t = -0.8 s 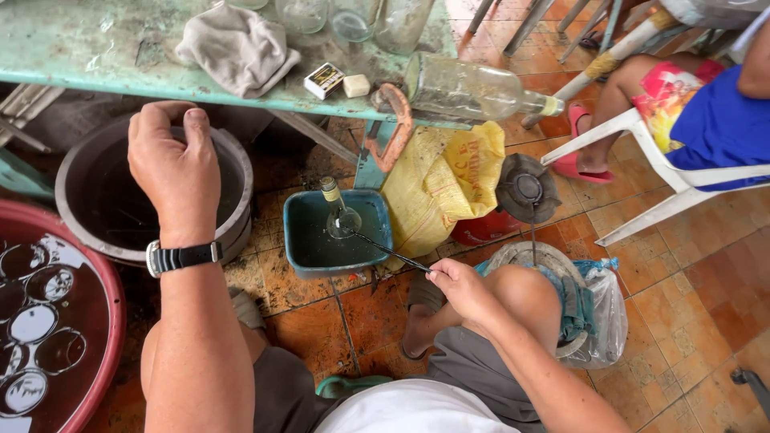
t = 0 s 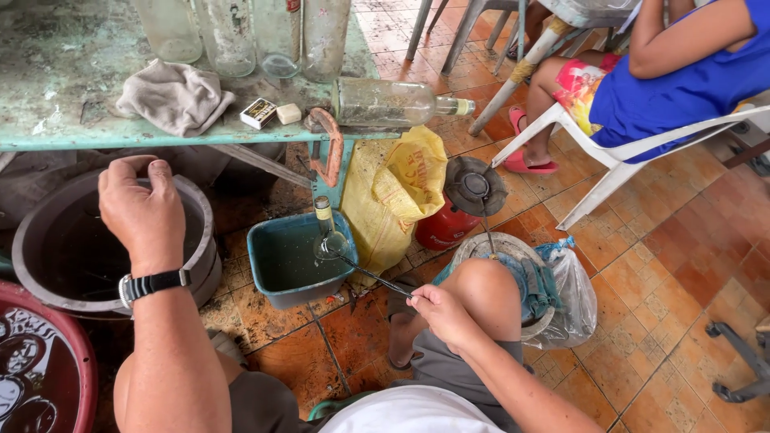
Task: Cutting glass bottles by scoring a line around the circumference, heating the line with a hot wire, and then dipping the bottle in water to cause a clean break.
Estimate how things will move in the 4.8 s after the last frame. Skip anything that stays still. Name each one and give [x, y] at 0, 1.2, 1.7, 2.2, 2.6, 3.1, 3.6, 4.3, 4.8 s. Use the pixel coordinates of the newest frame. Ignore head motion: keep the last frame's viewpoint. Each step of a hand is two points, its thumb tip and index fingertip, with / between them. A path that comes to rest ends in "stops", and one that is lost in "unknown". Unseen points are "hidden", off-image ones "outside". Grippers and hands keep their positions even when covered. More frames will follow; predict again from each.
black twisted wire rod with a loop: [373, 277] [429, 177] [439, 179] [412, 221] [209, 143] [237, 196] [319, 237] hidden hidden
left hand: [154, 164]/[154, 166] [167, 169]/[165, 170] [168, 168]/[164, 170] [158, 166]/[159, 166] [125, 163]/[128, 159] [23, 170]/[17, 161] [47, 162]/[42, 154] [61, 155]/[57, 148] [61, 155]/[56, 148]
right hand: [414, 297]/[410, 305] [467, 208]/[457, 204] [481, 211]/[480, 218] [482, 250]/[473, 255] [303, 185]/[293, 178] [318, 235]/[318, 228] [348, 234]/[348, 233] [348, 242]/[332, 244] [341, 240]/[326, 242]

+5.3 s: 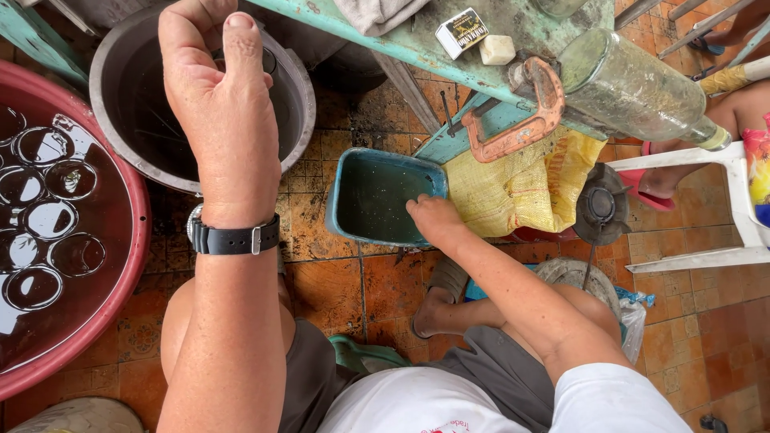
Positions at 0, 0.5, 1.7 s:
left hand: [236, 19]/[235, 21] [243, 22]/[240, 23] [257, 22]/[255, 19]
right hand: [433, 217]/[420, 214] [413, 218]/[412, 228] [406, 214]/[400, 222]

